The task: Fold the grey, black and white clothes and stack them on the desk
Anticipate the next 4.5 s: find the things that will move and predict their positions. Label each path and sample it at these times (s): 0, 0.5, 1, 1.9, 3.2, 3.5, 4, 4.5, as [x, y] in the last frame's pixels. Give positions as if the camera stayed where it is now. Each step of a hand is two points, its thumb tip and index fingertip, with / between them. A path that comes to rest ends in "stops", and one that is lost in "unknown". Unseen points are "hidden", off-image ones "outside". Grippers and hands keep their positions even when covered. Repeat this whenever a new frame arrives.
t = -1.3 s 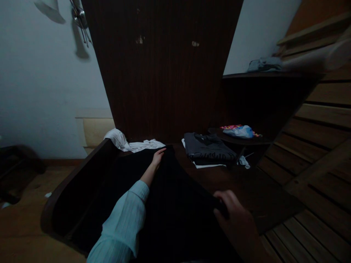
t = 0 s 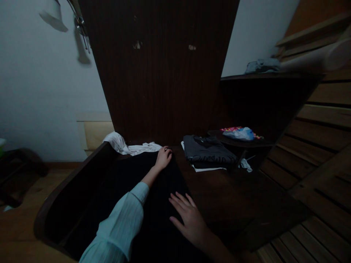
black garment with pink markings: [152, 209] [153, 207] [152, 213] [151, 211] [156, 212] [158, 208] [159, 201] [160, 203]
left hand: [171, 155]/[173, 153] [174, 154]/[175, 148] [177, 170]/[174, 162] [171, 167]/[169, 159] [136, 196]/[146, 184] [149, 209]/[151, 191] [125, 235]/[128, 220] unknown
right hand: [171, 218]/[168, 199] [171, 218]/[168, 199] [171, 217]/[167, 199] [166, 200]/[164, 190] [167, 201]/[162, 191] [166, 196]/[163, 189] [155, 167]/[156, 163] [154, 162]/[151, 161]

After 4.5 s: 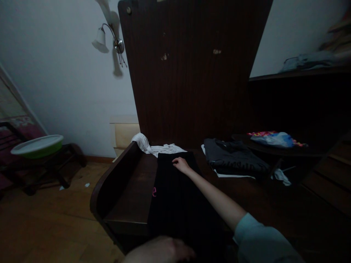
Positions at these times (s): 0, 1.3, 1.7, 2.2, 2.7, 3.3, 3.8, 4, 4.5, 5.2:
right hand: [175, 163]/[172, 161] [180, 159]/[180, 162] [179, 160]/[180, 163] [178, 160]/[178, 163] [178, 157]/[177, 164] [179, 156]/[177, 162] [178, 160]/[175, 162] [175, 161]/[175, 162] [175, 162]/[176, 163] [172, 162]/[171, 161]

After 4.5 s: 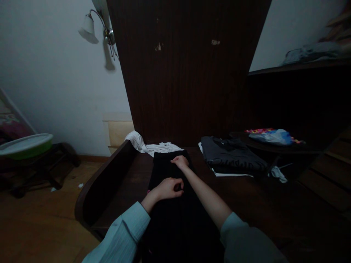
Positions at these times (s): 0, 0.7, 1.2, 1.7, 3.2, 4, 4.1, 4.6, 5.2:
black garment with pink markings: [177, 204] [174, 204] [173, 207] [171, 208] [182, 194] [181, 195] [183, 198] [185, 202] [186, 192]
left hand: [182, 193]/[183, 190] [182, 193]/[183, 190] [182, 190]/[182, 189] [181, 190]/[183, 190] [176, 166]/[175, 159] [176, 162]/[175, 163] [174, 167]/[174, 167] [177, 185]/[175, 175] [179, 170]/[176, 162]
right hand: [171, 162]/[172, 163] [168, 162]/[167, 160] [157, 164]/[157, 158] [160, 158]/[160, 157] [184, 164]/[187, 157] [184, 184]/[185, 174] [184, 183]/[185, 174] [184, 183]/[184, 173] [182, 168]/[184, 162]

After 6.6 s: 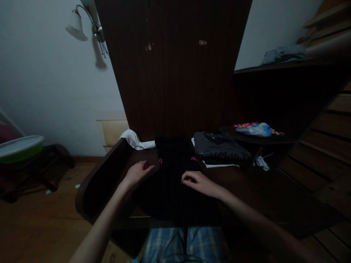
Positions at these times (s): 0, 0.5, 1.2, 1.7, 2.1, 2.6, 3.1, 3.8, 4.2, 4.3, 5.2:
left hand: [154, 166]/[150, 168] [133, 182]/[129, 184] [179, 226]/[186, 216] [178, 227]/[188, 216] [150, 231]/[156, 221] [154, 231]/[158, 219] [168, 228]/[182, 213] [190, 211]/[192, 192] unknown
right hand: [183, 183]/[181, 185] [192, 193]/[187, 186] [176, 164]/[176, 155] [174, 165]/[171, 159] [175, 166]/[173, 162] [177, 165]/[175, 162] [188, 180]/[184, 177] [196, 218]/[195, 218] [179, 170]/[176, 165] [173, 163]/[171, 159] [153, 178]/[153, 169]

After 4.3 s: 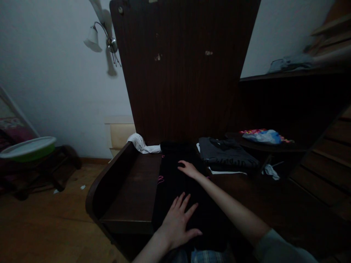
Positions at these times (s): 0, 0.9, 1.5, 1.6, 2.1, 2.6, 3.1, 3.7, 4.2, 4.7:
black garment with pink markings: [184, 187] [185, 181] [185, 178] [185, 191] [184, 188] [184, 188] [185, 188] [184, 180] stops
right hand: [179, 168]/[177, 163] [159, 182]/[158, 173] [162, 178]/[159, 171] [165, 179]/[162, 173] [167, 171]/[172, 163] [182, 175]/[179, 168] [193, 206]/[191, 190] [186, 179]/[187, 170] [196, 202]/[191, 191] [197, 214]/[191, 210]

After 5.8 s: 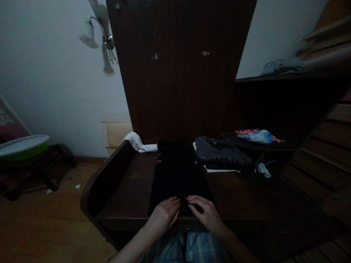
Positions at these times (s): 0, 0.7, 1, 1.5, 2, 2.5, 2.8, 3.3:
left hand: [177, 212]/[183, 206] [177, 216]/[182, 207] [176, 216]/[181, 207] [150, 210]/[156, 206] [161, 213]/[175, 203] [173, 215]/[183, 206] [175, 217]/[184, 206] [184, 218]/[187, 207]
right hand: [190, 205]/[186, 204] [189, 209]/[187, 210] [186, 214]/[180, 210] [185, 210]/[181, 211] [188, 211]/[182, 206] [188, 210]/[185, 212] [187, 211]/[184, 214] [190, 190]/[187, 193]

